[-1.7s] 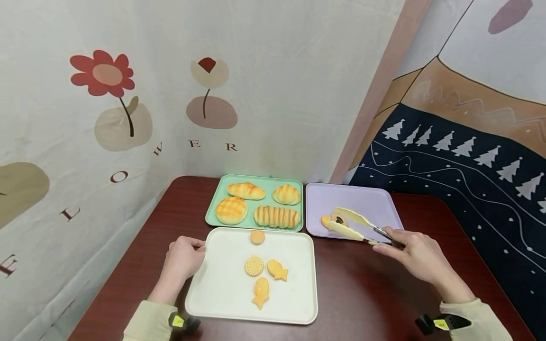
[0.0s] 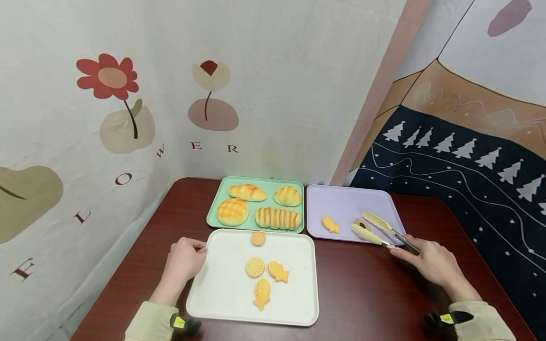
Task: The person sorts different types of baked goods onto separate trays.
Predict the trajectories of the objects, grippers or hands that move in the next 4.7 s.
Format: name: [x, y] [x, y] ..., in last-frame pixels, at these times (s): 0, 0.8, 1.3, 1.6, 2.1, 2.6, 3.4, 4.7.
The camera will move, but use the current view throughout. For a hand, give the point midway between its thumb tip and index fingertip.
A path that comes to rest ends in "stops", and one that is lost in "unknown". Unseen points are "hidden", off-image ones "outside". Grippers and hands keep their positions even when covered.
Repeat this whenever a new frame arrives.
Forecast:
yellow-tipped metal tongs: [386, 236] [373, 227] [356, 230] [342, 238] [325, 249] [316, 262] [309, 274] [307, 276]
right hand: [393, 243] [380, 235] [360, 241] [347, 245] [331, 257] [322, 268] [314, 281] [314, 282]

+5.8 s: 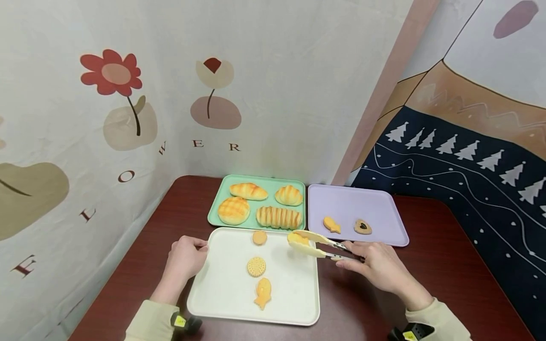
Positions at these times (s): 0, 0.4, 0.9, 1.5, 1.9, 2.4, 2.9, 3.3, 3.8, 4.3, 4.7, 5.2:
yellow-tipped metal tongs: [326, 248] [336, 240] [346, 232] [357, 226] [359, 223] [360, 223] [361, 222] [353, 225] [336, 227] [316, 242] [301, 254] [291, 264]
fish-shaped cookie: [299, 240] [310, 229] [322, 220] [335, 213] [338, 209] [340, 212] stops
right hand: [331, 255] [341, 246] [351, 239] [361, 232] [362, 229] [364, 230] [364, 229] [356, 230] [337, 234] [318, 249] [306, 258] [295, 271]

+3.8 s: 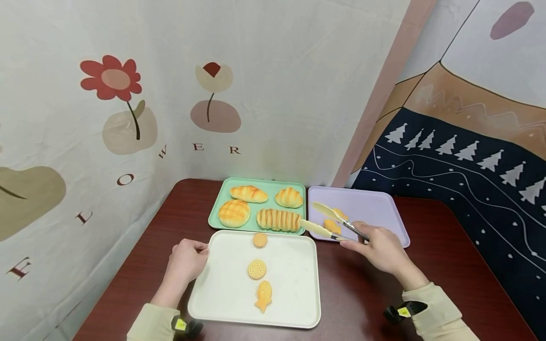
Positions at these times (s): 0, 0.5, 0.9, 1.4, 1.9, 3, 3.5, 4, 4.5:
yellow-tipped metal tongs: [336, 228] [317, 244] [302, 256] [291, 266] [286, 267] [293, 290] [294, 294] [296, 289] [308, 269]
fish-shaped cookie: [264, 296] [264, 296] [264, 296] [264, 296] [264, 296] [264, 296] [265, 293] [267, 288] [280, 265]
right hand: [338, 236] [318, 251] [306, 260] [295, 273] [289, 274] [299, 296] [302, 301] [303, 295] [313, 277]

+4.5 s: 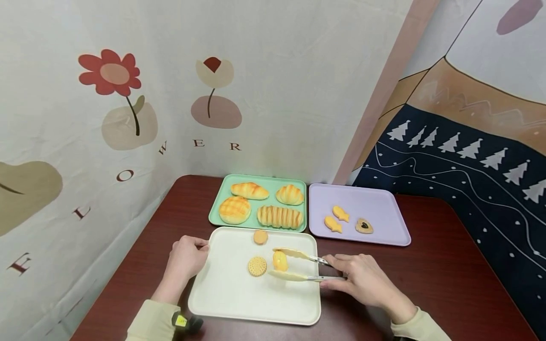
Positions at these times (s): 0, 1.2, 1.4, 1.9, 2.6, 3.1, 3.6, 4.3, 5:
yellow-tipped metal tongs: [309, 267] [350, 230] [359, 226] [377, 221] [389, 224] [393, 226] [395, 225] [378, 220] [342, 233]
fish-shaped cookie: [280, 262] [324, 218] [335, 213] [354, 207] [373, 209] [377, 212] stops
right hand: [313, 275] [356, 237] [365, 233] [380, 229] [395, 231] [400, 234] [402, 234] [383, 228] [345, 240]

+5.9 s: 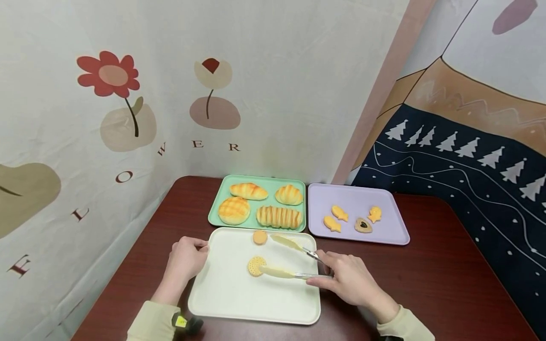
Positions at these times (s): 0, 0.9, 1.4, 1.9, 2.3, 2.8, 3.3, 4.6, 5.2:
yellow-tipped metal tongs: [299, 262] [286, 273] [286, 273] [295, 266] [305, 257] [318, 244] [337, 229] [363, 218] [372, 217]
round dotted yellow cracker: [257, 266] [256, 267] [256, 267] [264, 258] [275, 246] [288, 232] [308, 214] [340, 202] [349, 202]
right hand: [304, 269] [293, 279] [293, 279] [301, 271] [313, 262] [324, 251] [343, 235] [368, 226] [374, 227]

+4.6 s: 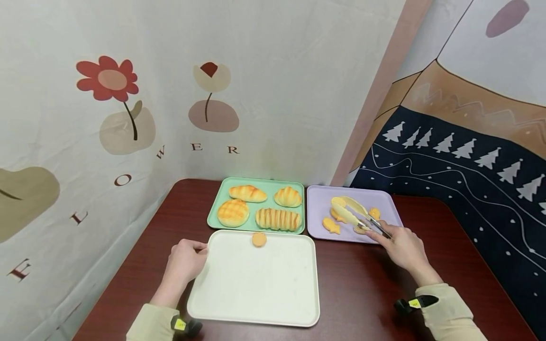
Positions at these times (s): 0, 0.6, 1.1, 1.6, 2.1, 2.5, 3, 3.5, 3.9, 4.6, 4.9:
yellow-tipped metal tongs: [362, 219] [370, 219] [373, 219] [371, 220] [361, 221] [343, 226] [322, 234] [307, 242] [296, 246] [286, 251] [284, 252]
round dotted yellow cracker: [339, 204] [348, 203] [350, 205] stops
right hand: [366, 227] [373, 228] [376, 229] [374, 230] [365, 230] [346, 232] [325, 241] [309, 251] [300, 257] [290, 263] [288, 263]

